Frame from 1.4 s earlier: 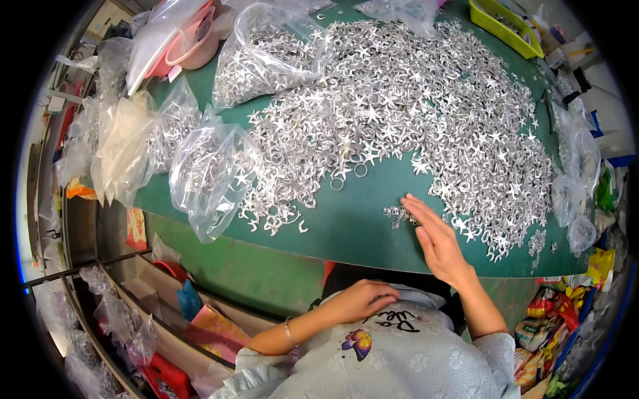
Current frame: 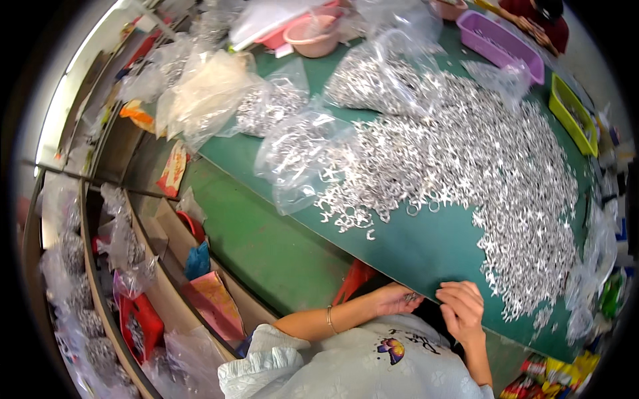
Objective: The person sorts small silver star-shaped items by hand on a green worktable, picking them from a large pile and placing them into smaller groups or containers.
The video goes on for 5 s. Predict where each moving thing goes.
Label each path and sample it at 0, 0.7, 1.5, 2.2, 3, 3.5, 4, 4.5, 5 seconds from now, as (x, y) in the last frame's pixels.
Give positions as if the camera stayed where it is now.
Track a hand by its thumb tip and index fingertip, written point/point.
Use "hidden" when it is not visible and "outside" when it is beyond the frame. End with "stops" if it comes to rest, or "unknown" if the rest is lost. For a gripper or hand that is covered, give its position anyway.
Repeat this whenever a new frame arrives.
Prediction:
handful of small silver metal pieces: (410, 297) (398, 277) (525, 322) (543, 319) (541, 316) (543, 318) (545, 321) stops
large pile of silver stars and rings: (464, 160) (464, 160) (464, 160) (464, 160) (518, 193) (507, 187) (506, 190) (503, 185) (500, 180)
left hand: (418, 284)/(422, 292) (394, 250)/(420, 263) (496, 301)/(515, 294) (532, 300)/(548, 303) (521, 310)/(540, 297) (509, 292)/(522, 288) (510, 291)/(524, 286) (479, 295)/(507, 282) (487, 272)/(514, 255)
right hand: (437, 306)/(441, 295) (463, 274)/(452, 254) (545, 310)/(535, 315) (553, 319)/(552, 315) (536, 319)/(544, 312) (530, 308)/(539, 301) (528, 317)/(534, 312) (488, 309)/(515, 282) (498, 271)/(521, 247)

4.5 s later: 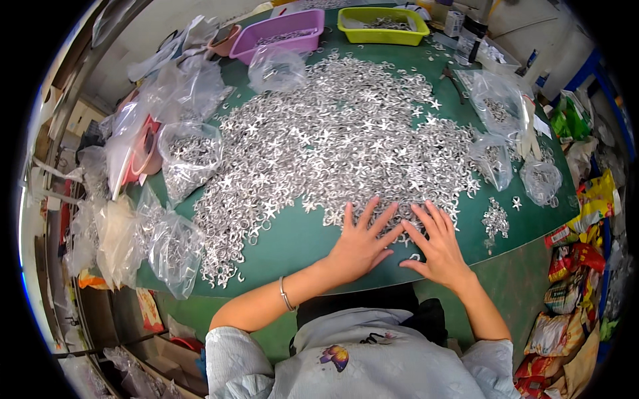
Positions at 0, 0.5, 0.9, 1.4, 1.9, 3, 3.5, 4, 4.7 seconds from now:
large pile of silver stars and rings: (334, 150) (336, 146) (336, 139) (332, 132) (332, 134) (330, 139) (321, 147) (314, 148) (306, 153)
left hand: (388, 254)/(403, 224) (378, 230)/(388, 198) (371, 203)/(382, 178) (371, 172)/(376, 147) (331, 213)/(341, 196) (320, 221)/(316, 202) (288, 249)/(289, 233) (284, 254)/(290, 233) (309, 253)/(302, 227)
right hand: (405, 261)/(406, 220) (385, 222)/(386, 186) (379, 196)/(379, 167) (376, 162)/(378, 139) (345, 240)/(349, 211) (384, 195)/(380, 182) (375, 228)/(364, 204) (350, 241)/(343, 220) (331, 224)/(325, 202)

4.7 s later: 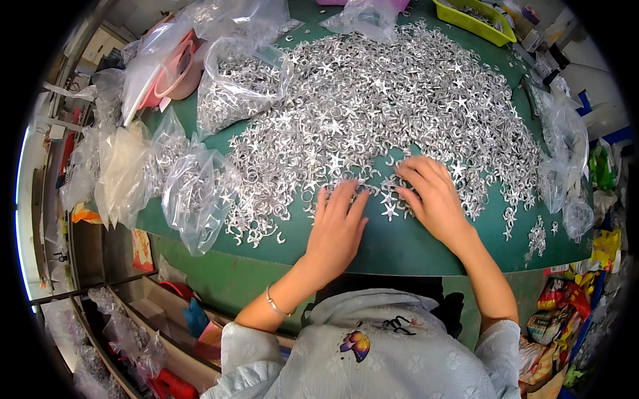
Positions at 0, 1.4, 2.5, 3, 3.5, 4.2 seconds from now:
silver starfish charm: hidden hidden (400, 214) (413, 231) (410, 242) (406, 256)
silver starfish charm: hidden hidden hidden hidden (430, 208) (414, 237)
left hand: (363, 222)/(364, 192) (363, 246)/(370, 228) (356, 236)/(362, 217) (405, 241)/(414, 218) (406, 264)/(417, 244) (393, 234)/(414, 208)
right hand: (398, 197)/(397, 171) (406, 205)/(406, 201) (427, 173)/(433, 168) (432, 216)/(438, 206) (425, 234)/(431, 211) (449, 194)/(453, 176)

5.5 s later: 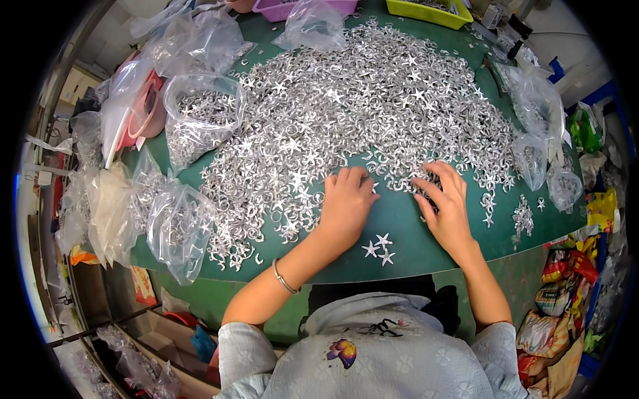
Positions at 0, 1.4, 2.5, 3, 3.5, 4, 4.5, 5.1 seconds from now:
left hand: (373, 197)/(372, 182) (387, 264)/(395, 248) (333, 218)/(331, 198) (351, 228)/(347, 203) (186, 230)/(186, 221) (205, 239)/(194, 227) (210, 239)/(206, 232) (182, 236)/(166, 237)
right hand: (417, 199)/(413, 181) (364, 182)/(356, 174) (408, 160)/(409, 156) (371, 209)/(373, 208) (368, 225)/(363, 207) (379, 226)/(374, 213) (388, 219)/(384, 206) (386, 219)/(383, 208)

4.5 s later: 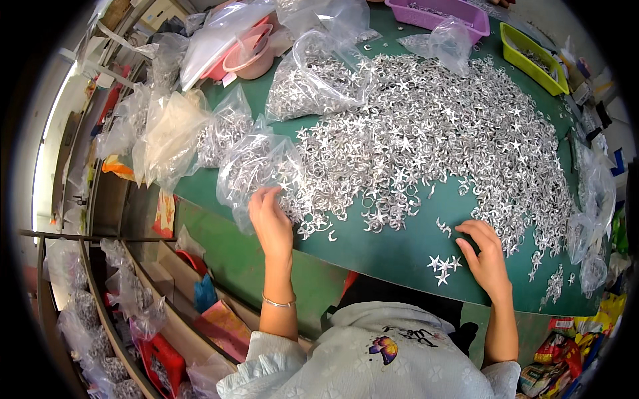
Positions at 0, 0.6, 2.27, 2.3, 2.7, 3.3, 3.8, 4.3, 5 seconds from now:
left hand: (279, 200)/(278, 191) (252, 186)/(231, 180) (426, 263)/(437, 245) (427, 264)/(440, 247) (424, 247)/(437, 238) (439, 275)/(455, 264) (446, 291)/(461, 282) (475, 244)/(490, 229) (462, 255)/(475, 248)
right hand: (459, 243)/(460, 231) (458, 243)/(460, 232) (529, 251)/(531, 244) (511, 255)/(513, 247) (497, 257)/(503, 250) (482, 271)/(488, 265) (525, 243)/(528, 243) (513, 254)/(517, 250) (476, 276)/(482, 261)

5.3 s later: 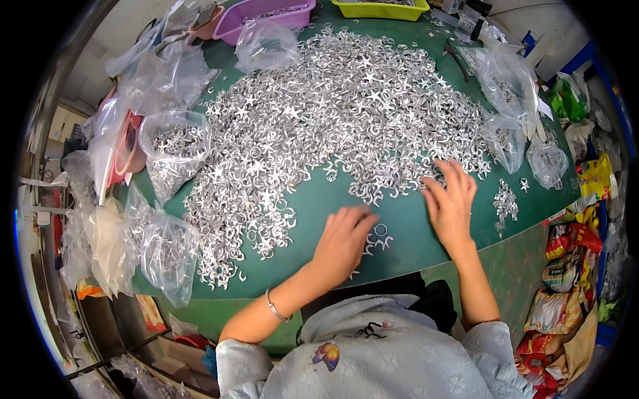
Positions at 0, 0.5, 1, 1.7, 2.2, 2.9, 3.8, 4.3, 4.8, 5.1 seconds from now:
silver starfish charm: (464, 211) (464, 211) (464, 211) (464, 211) (464, 211) (464, 211) (464, 211) (443, 225) (454, 228) (441, 233)
left hand: (363, 233)/(375, 219) (355, 230)/(363, 214) (342, 246)/(362, 221) (350, 233)/(371, 212) (335, 235)/(360, 212) (346, 222)/(363, 199) (357, 243)/(378, 223) (406, 224)/(428, 203) (427, 258)/(451, 240) (420, 202)/(435, 182)
right hand: (427, 191)/(426, 177) (399, 240)/(399, 232) (403, 213)/(406, 208) (400, 239)/(400, 232) (393, 218)/(385, 209) (395, 213)/(397, 194) (403, 230)/(397, 219) (455, 232)/(460, 216) (462, 212)/(467, 207) (453, 217)/(459, 201)

